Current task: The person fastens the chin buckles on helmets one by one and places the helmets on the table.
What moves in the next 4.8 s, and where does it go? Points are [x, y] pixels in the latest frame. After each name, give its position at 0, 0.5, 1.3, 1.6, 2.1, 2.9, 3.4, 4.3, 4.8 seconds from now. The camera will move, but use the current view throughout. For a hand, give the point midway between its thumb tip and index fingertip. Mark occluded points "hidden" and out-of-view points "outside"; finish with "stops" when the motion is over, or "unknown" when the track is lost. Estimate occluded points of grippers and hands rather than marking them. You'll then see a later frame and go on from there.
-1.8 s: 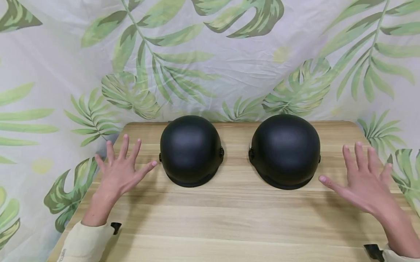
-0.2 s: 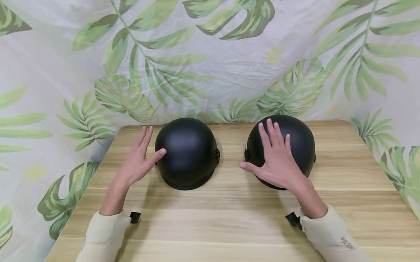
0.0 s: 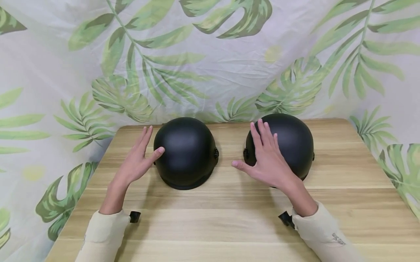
black helmet with chin strap: [185, 153] [185, 153] [185, 153] [185, 153] [185, 153] [185, 152] [184, 152] [179, 149] [176, 149]
right hand: [235, 142] [220, 145] [206, 143] [201, 142] [198, 139] [197, 142] [197, 142] [195, 141] [193, 141]

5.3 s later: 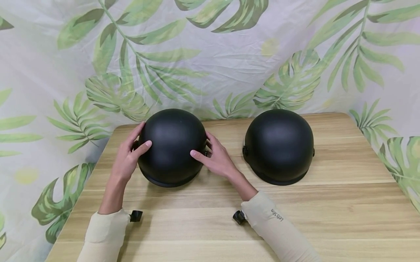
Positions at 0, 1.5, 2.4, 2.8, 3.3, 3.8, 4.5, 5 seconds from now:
black helmet with chin strap: [173, 148] [175, 145] [173, 143] [174, 142] [176, 141] [179, 140] [178, 142] [182, 144]
left hand: [142, 131] [151, 128] [149, 128] [151, 129] [150, 126] [149, 124] [170, 132] [169, 134]
right hand: [190, 140] [194, 136] [193, 137] [194, 138] [197, 136] [198, 133] [190, 140] [195, 134]

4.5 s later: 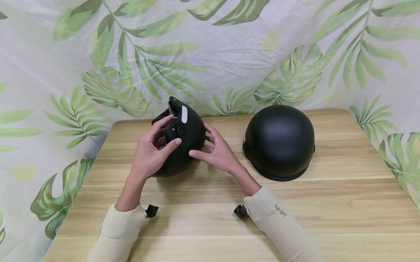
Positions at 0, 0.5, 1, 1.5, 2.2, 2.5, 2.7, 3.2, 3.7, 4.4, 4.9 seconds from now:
black helmet with chin strap: [178, 138] [182, 140] [186, 137] [191, 140] [193, 139] stops
left hand: [170, 128] [169, 130] [149, 125] [152, 128] [151, 127] [146, 126] [142, 125] [137, 125] [135, 126] [146, 142] [150, 149]
right hand: [190, 136] [195, 130] [205, 124] [211, 123] [215, 124] [215, 124] [215, 124] [210, 118] [179, 131] [174, 134] [177, 140]

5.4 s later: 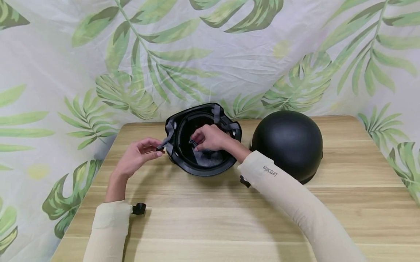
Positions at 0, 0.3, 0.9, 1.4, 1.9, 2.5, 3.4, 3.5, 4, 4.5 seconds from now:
left hand: [156, 150] [156, 149] [151, 145] [145, 135] [137, 123] [143, 121] [172, 124] [172, 124] [176, 124] [178, 124]
right hand: [186, 146] [187, 147] [187, 146] [186, 141] [185, 139] [189, 139] [190, 140] [190, 139] [191, 140] [195, 135]

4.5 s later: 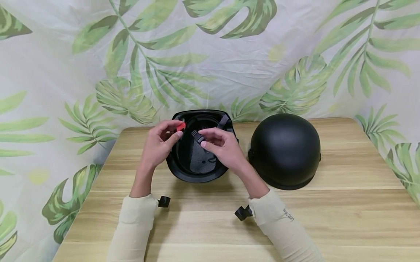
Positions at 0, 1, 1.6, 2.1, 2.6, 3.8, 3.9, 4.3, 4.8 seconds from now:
left hand: [176, 128] [181, 128] stops
right hand: [193, 138] [200, 123] [197, 125] [200, 126] [200, 127] [197, 128] stops

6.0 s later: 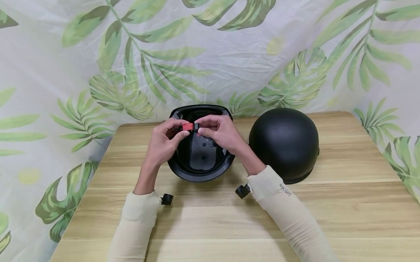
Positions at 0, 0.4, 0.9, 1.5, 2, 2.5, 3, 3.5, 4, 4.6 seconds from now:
black helmet with chin strap: [200, 143] [200, 142] [200, 141] [200, 140] [200, 140] [200, 140] [200, 140] [201, 141] [198, 141] [187, 134]
left hand: [182, 128] [181, 129] [180, 127] [178, 129] [172, 127] [164, 123] [157, 129] [161, 132] [160, 133] [149, 128]
right hand: [190, 127] [189, 127] [189, 127] [193, 125] [206, 121] [219, 122] [220, 127] [219, 132] [218, 132] [209, 132]

